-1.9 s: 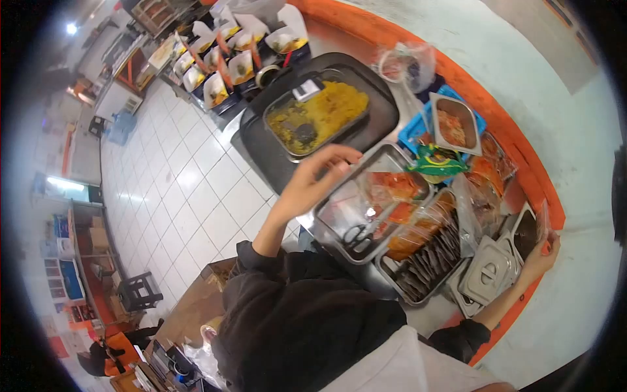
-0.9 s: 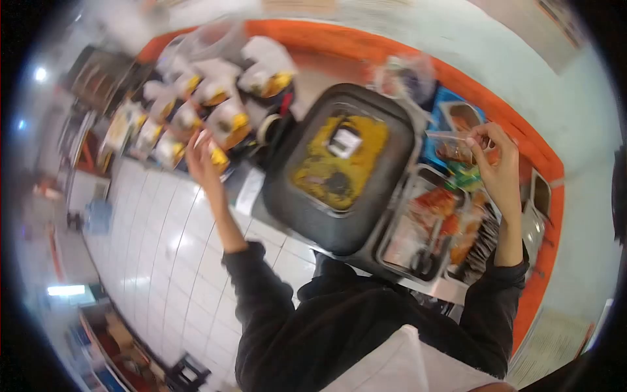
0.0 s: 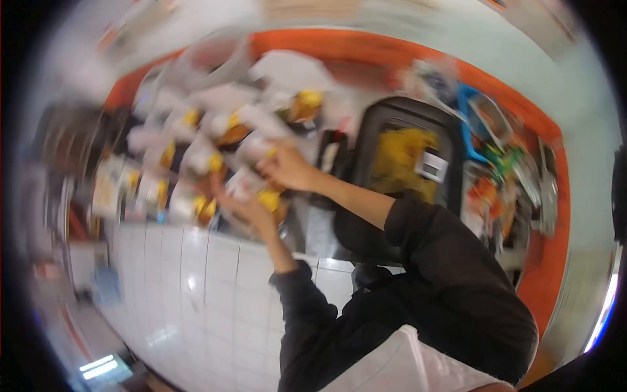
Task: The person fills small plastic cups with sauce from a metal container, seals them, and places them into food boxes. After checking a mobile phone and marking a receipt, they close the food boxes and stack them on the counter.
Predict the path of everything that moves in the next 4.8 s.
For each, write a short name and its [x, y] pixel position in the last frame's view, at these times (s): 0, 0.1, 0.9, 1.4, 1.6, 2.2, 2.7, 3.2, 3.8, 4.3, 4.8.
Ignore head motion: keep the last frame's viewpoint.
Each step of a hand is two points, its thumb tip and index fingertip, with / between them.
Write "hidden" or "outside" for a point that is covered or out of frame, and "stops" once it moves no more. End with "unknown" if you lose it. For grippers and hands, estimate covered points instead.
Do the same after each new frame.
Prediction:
steel pan lid with handle: hidden hidden [546, 202] [547, 157] stops
bunch of dark sauce packets: [519, 243] [519, 243] [519, 243] [519, 243] [519, 243] [520, 244] [520, 240] [503, 232] [473, 235] [463, 252] [340, 246]
dark sauce packet: hidden hidden hidden hidden hidden hidden hidden hidden [540, 240] [478, 242] [377, 151]
left hand: [241, 176]/[215, 175] [243, 177]/[217, 172] [439, 226]/[407, 215] [453, 264]/[431, 257] [490, 233]/[488, 224] [516, 249]/[525, 233] [518, 236]/[519, 230] [507, 233]/[505, 226] [470, 235]/[474, 225] [453, 239]/[460, 233] [324, 245]/[334, 224]
right hand: [261, 164]/[263, 141] [286, 157]/[282, 136] [547, 197]/[547, 196] [548, 155]/[549, 154] [547, 156]/[549, 152] [527, 250]/[530, 241] [528, 245]/[531, 242] [522, 238]/[525, 228] [536, 238]/[537, 237] [481, 247]/[483, 235] [376, 150]/[372, 134]

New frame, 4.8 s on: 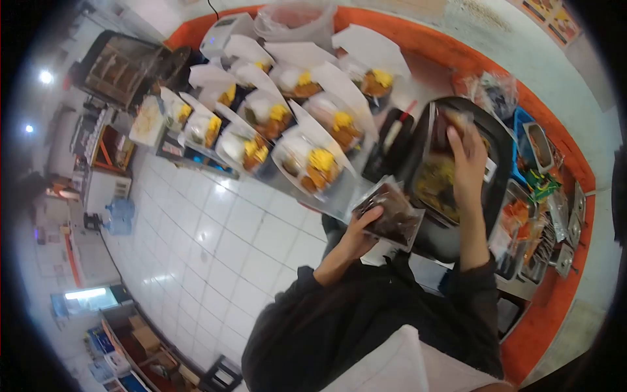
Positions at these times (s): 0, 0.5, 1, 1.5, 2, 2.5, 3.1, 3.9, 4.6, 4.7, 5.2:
bunch of dark sauce packets: [390, 214] [258, 170] [241, 182] [202, 161] [216, 138] [212, 129] [230, 124] [202, 122] [170, 150] [172, 145] hidden
dark sauce packet: [447, 131] hidden hidden hidden [342, 72] stops
dark sauce packet: hidden hidden hidden hidden [222, 123] [245, 111] stops
dark sauce packet: hidden hidden hidden hidden hidden hidden hidden [219, 121] [199, 131] [193, 133] [194, 133]
left hand: [379, 205]/[390, 190] [240, 165]/[246, 154] [226, 176]/[237, 171] [187, 154]/[199, 148] [202, 130]/[216, 124] [204, 118]/[212, 113] [217, 106]/[233, 107] [195, 113]/[201, 113] [158, 143]/[166, 143] [160, 140]/[168, 139] [197, 82]/[199, 82]
right hand: [449, 127]/[448, 114] [328, 46]/[329, 36] [237, 177]/[241, 164] [206, 132]/[204, 121] [217, 114]/[220, 110] [249, 106]/[254, 100] [245, 67]/[247, 60] [198, 112]/[196, 98] [189, 125]/[191, 124] [186, 122]/[188, 120] [200, 110]/[204, 104]

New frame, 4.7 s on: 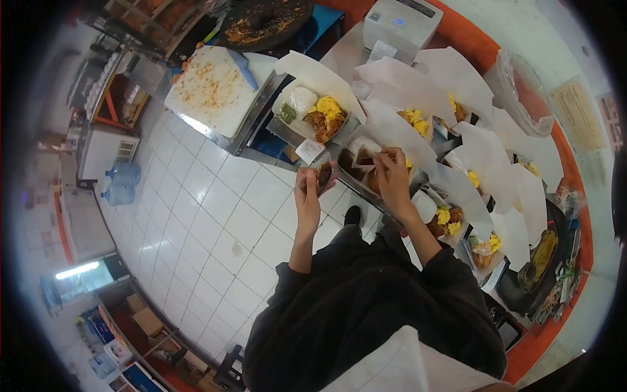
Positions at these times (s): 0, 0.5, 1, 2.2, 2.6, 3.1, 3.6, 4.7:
dark sauce packet: hidden [459, 183] [463, 86] hidden hidden hidden hidden hidden
left hand: [309, 168]/[320, 167] [408, 97]/[405, 96] [407, 102]/[409, 95] [425, 391]/[428, 389] outside outside outside outside
right hand: [378, 157]/[376, 152] [460, 187]/[467, 182] [468, 93]/[472, 85] outside outside outside outside outside

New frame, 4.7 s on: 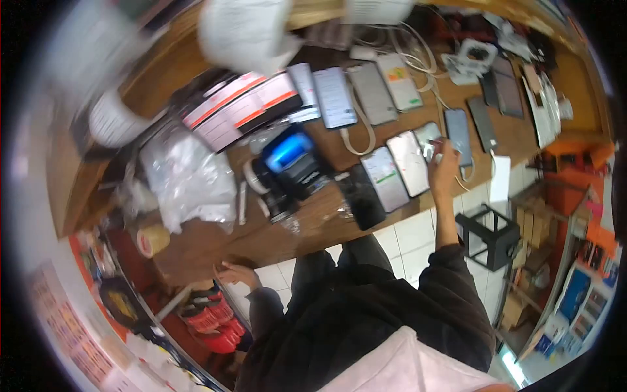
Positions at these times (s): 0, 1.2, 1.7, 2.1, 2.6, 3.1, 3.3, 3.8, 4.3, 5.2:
red pen: [129, 331] [129, 331] [129, 331] [129, 331] [129, 331] [127, 338] [135, 326] [153, 328] stops
left hand: [223, 261]/[214, 265] [221, 298]/[222, 296] [259, 320]/[260, 318] [229, 354]/[228, 352] [172, 354]/[168, 355] [163, 339]/[159, 341] [158, 332]/[155, 333] stops
right hand: [437, 147]/[436, 139] [353, 218]/[353, 210] [168, 281]/[166, 281] [174, 324]/[176, 325] [130, 334]/[127, 332] [127, 338]/[126, 338] [135, 326]/[134, 326] [155, 330]/[153, 329] stops

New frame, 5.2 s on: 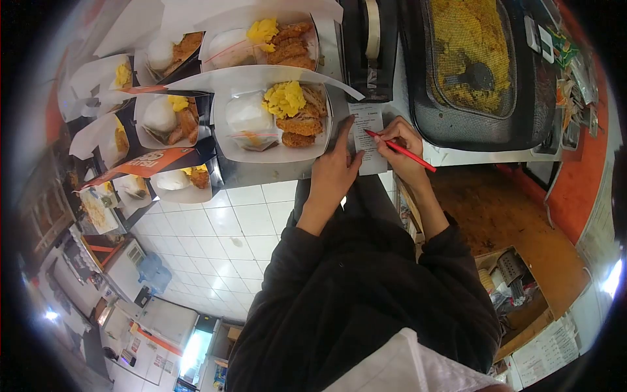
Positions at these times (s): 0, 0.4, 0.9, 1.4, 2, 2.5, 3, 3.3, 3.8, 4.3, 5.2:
red pen: [401, 150] [420, 149] outside stops
orange Mang Katsu meal box: [272, 121] [272, 121] [265, 129] [305, 163] [302, 152] [301, 153] [299, 155] [295, 158] [286, 162] [277, 164] [262, 169]
right hand: [376, 137]/[384, 136] [389, 126]/[396, 129] [400, 9]/[411, 22] [381, 164]/[387, 161] [343, 144]/[353, 121] [349, 130]/[350, 110] [337, 168]/[316, 137] [337, 175]/[311, 157] [373, 74]/[375, 65] [376, 101]/[378, 110] [310, 150]/[310, 123]

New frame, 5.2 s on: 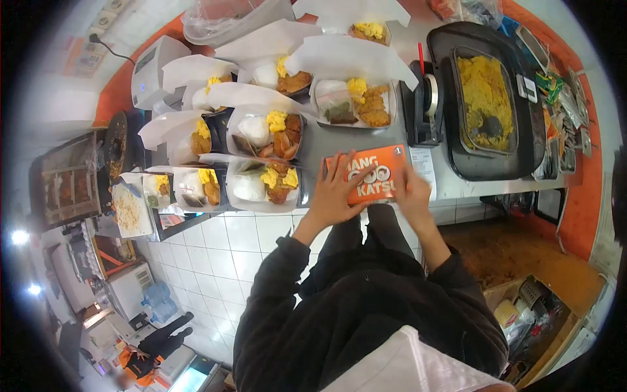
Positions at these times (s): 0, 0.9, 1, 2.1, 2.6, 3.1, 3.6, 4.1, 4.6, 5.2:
orange Mang Katsu meal box: [354, 104] [382, 119] [388, 117] [369, 180] [363, 178] [359, 187] [354, 188] [367, 167] [378, 182] [380, 176]
left hand: [369, 199]/[374, 164] [338, 117]/[334, 107] [347, 112]/[340, 97] [330, 195]/[313, 174] [328, 194]/[313, 173] [325, 190]/[313, 175] [324, 192]/[315, 171] [342, 166]/[335, 140] [367, 175]/[345, 145] [367, 170]/[345, 145]
right hand: [393, 171]/[397, 150] [433, 129]/[434, 113] [443, 131]/[444, 122] [253, 183]/[232, 185] [230, 100]/[228, 107] [159, 193]/[154, 197] [193, 168]/[171, 161] [415, 156]/[414, 154] [409, 175]/[434, 152] [425, 157]/[427, 145]

